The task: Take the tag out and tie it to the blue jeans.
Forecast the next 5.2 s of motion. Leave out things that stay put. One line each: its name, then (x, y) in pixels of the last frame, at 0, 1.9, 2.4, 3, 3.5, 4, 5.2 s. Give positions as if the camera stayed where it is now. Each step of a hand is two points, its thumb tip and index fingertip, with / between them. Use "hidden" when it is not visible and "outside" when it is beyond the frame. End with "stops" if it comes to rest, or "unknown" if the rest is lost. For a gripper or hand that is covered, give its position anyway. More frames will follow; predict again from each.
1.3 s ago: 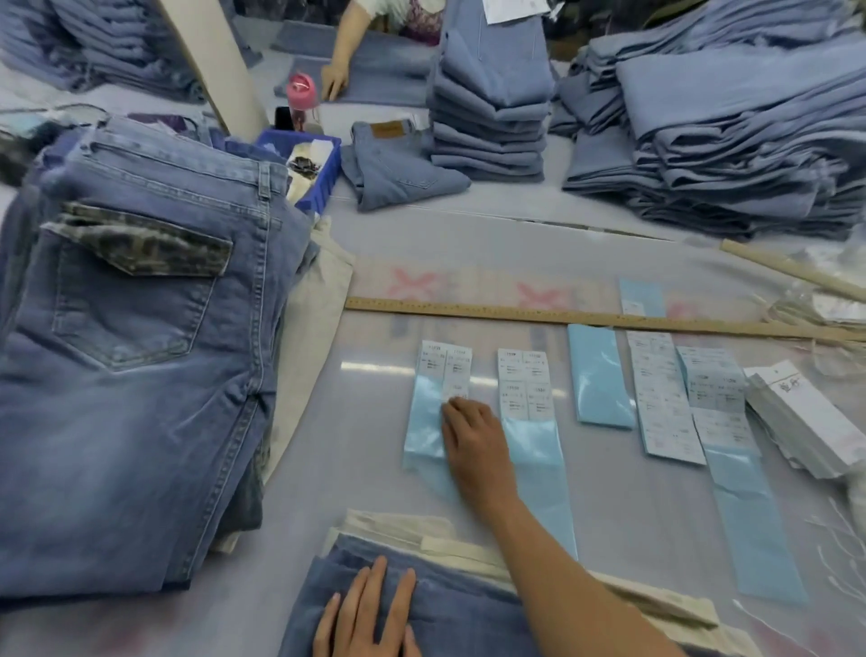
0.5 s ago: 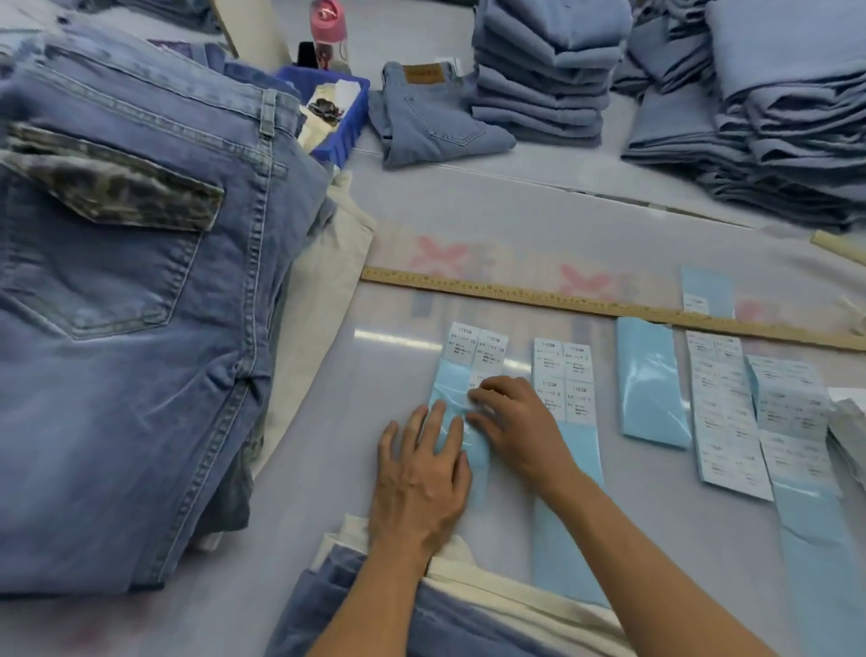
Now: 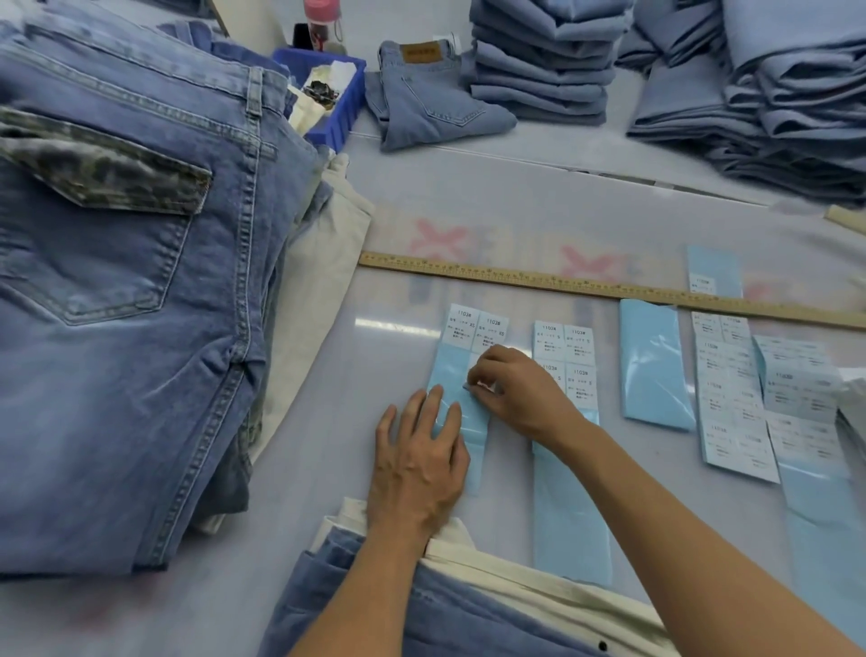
white paper hang tag: hidden outside outside outside outside (781, 598) outside
small white sticker label: (475, 378) hidden hidden hidden outside (863, 653) (805, 644)
left hand: (454, 438)/(449, 412) outside outside outside (753, 441)/(754, 468) (686, 570)/(707, 582) (756, 645)/(767, 640)

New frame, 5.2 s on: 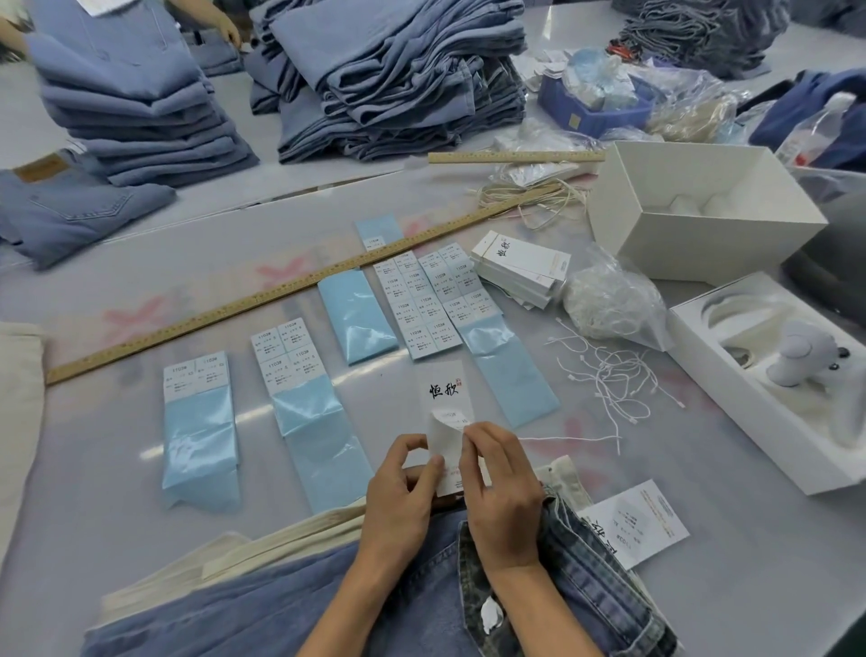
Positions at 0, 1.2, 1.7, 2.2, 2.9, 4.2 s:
white paper hang tag: (445, 417) (408, 413) (460, 554) (432, 551) (425, 602) outside
small white sticker label: (448, 429) (410, 414) (418, 475) (427, 541) hidden hidden
white tag string: (568, 439) (568, 439) (568, 439) (553, 438) (566, 540) (464, 590)
left hand: (440, 452)/(439, 444) (416, 443)/(396, 421) (458, 542)/(440, 512) (427, 565)/(415, 544) (418, 593)/(386, 502) (460, 597)/(458, 570)
right hand: (472, 439)/(472, 428) (441, 444)/(453, 425) (440, 522)/(434, 514) (609, 448)/(599, 448) (565, 551)/(554, 529) (473, 597)/(468, 597)

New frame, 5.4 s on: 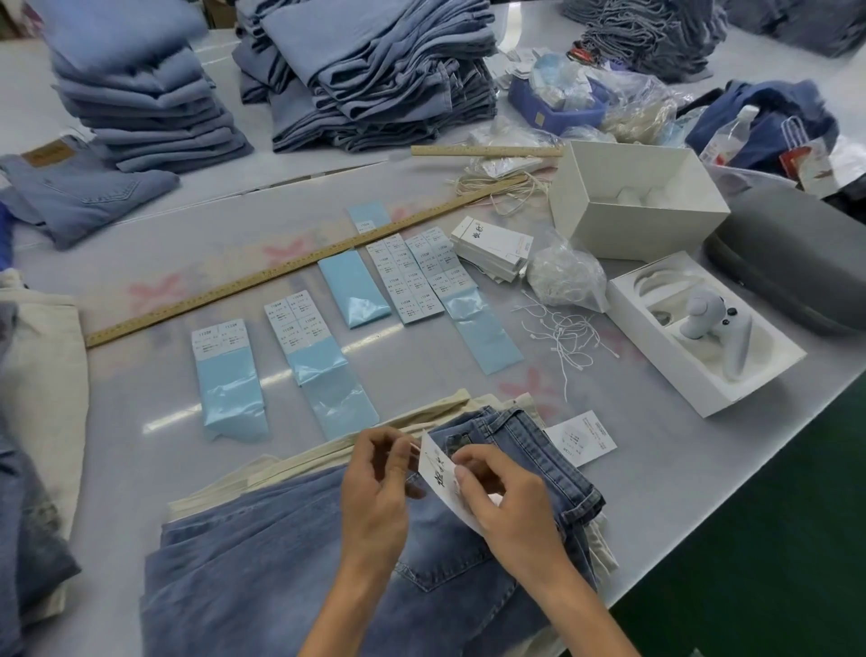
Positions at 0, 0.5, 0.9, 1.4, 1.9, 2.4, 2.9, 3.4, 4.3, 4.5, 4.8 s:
white paper hang tag: (447, 481) (529, 398) (587, 448) (598, 473) (612, 454) (577, 441) (577, 445) (580, 458) (553, 433) (548, 434) (543, 432)
white tag string: (417, 447) (474, 443) (536, 477) (508, 417) (501, 418) (525, 431) (528, 427) (534, 427) (504, 439) (501, 446) (510, 441)
blue jeans with camouflage pocket flap: (365, 562) (365, 562) (365, 562) (384, 518) (382, 522) stops
left hand: (402, 440)/(410, 444) (473, 435)/(467, 440) (495, 425)/(489, 414) (500, 420)/(496, 417) (486, 424)/(496, 419) (483, 415)/(489, 413) (485, 400)/(489, 398) (475, 388)/(479, 385) (495, 437)/(504, 432) stops
right hand: (457, 470)/(452, 459) (481, 458)/(480, 441) (534, 483)/(534, 480) (507, 429)/(508, 434) (500, 424)/(495, 420) (572, 450)/(562, 432) (564, 439)/(555, 434) (564, 448)/(551, 451) (500, 466)/(493, 450) (498, 474)/(491, 457) (526, 458)/(519, 447)

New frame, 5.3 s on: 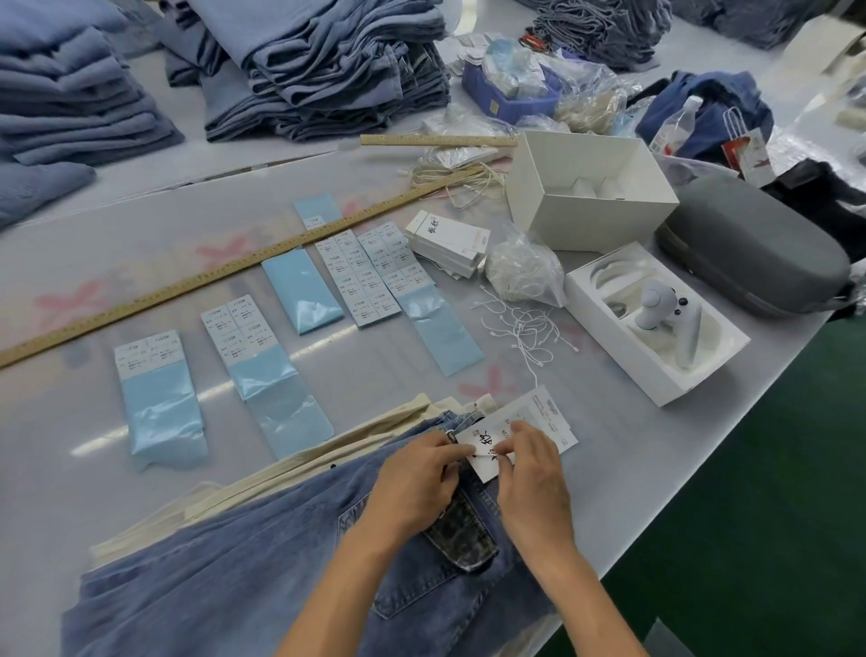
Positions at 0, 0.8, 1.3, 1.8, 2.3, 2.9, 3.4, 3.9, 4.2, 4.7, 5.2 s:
white tag string: (484, 455) (462, 442) (464, 447) (461, 456) (464, 455) (462, 455) (460, 453) (460, 452) (461, 455) (459, 466) (445, 458)
left hand: (456, 459)/(478, 440) (441, 432)/(445, 431) (454, 447)/(461, 435) (446, 454)/(452, 446) (452, 458)/(462, 452) (454, 460)/(463, 455) (457, 457)/(459, 443) (457, 453)/(452, 434) (459, 459)/(457, 449) (463, 470)/(460, 463) (436, 465)/(437, 457)
right hand: (501, 456)/(498, 452) (483, 455)/(473, 443) (473, 458)/(472, 445) (470, 459)/(473, 449) (466, 459)/(467, 447) (465, 460)/(465, 449) (467, 459)/(467, 450) (465, 458)/(466, 449) (463, 461)/(463, 454) (461, 470)/(458, 462) (486, 411)/(480, 407)

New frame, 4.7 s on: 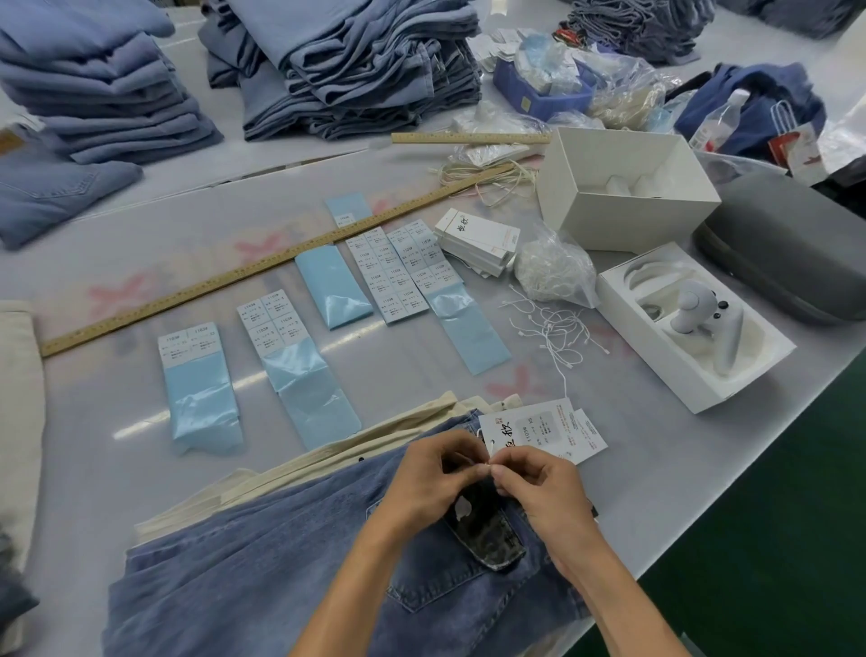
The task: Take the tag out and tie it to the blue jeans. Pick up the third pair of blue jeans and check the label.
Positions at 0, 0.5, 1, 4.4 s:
white paper hang tag: (529, 429) (525, 432) (460, 530) hidden
white tag string: (489, 465) (474, 455) (486, 453) hidden
left hand: (491, 469)/(488, 461) (464, 463)/(465, 455) (447, 498)/(443, 476) unknown
right hand: (489, 468)/(486, 460) (515, 411)/(509, 406) (454, 544)/(467, 530) unknown

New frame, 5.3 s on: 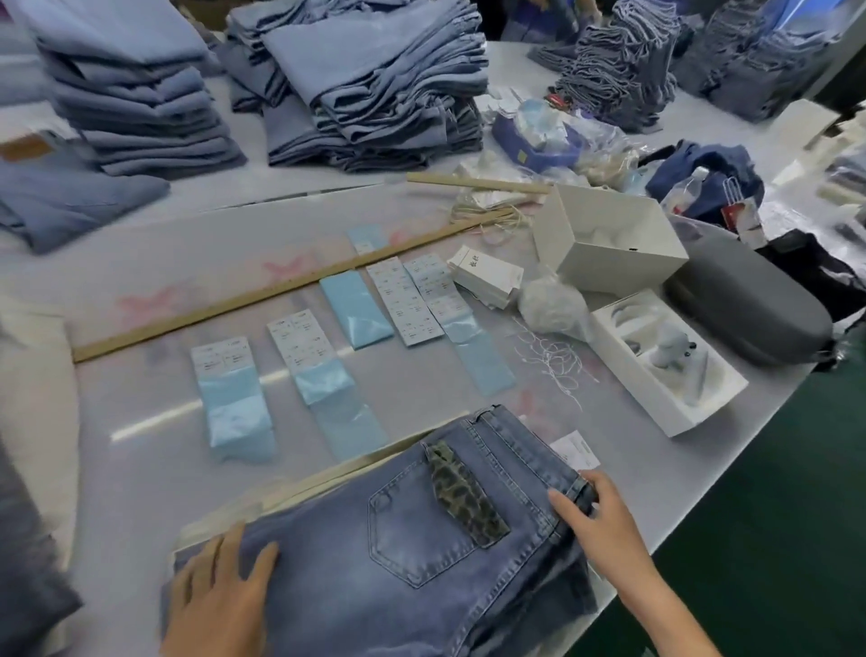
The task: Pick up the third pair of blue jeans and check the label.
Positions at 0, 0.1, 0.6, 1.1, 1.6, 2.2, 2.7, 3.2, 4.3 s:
blue jeans with camouflage pocket flap: (392, 549) (394, 543) (415, 522) (420, 511) (418, 496) (403, 525) (437, 534) (428, 566) (423, 576)
left hand: (254, 604)/(250, 546) (333, 559)/(335, 535) (499, 440)/(488, 415) (495, 433)/(471, 416) (480, 409)/(466, 414) (449, 437)/(442, 417) (527, 432)/(498, 446) (564, 509)/(527, 491) (484, 525)/(487, 517)
right hand: (546, 491)/(563, 477) (539, 479)/(558, 466) (535, 503)/(526, 476) (578, 407)/(575, 394) (564, 381)/(565, 379) (480, 389)/(484, 388) (583, 504)/(574, 480) (582, 548)/(575, 545) (566, 514)/(538, 497)

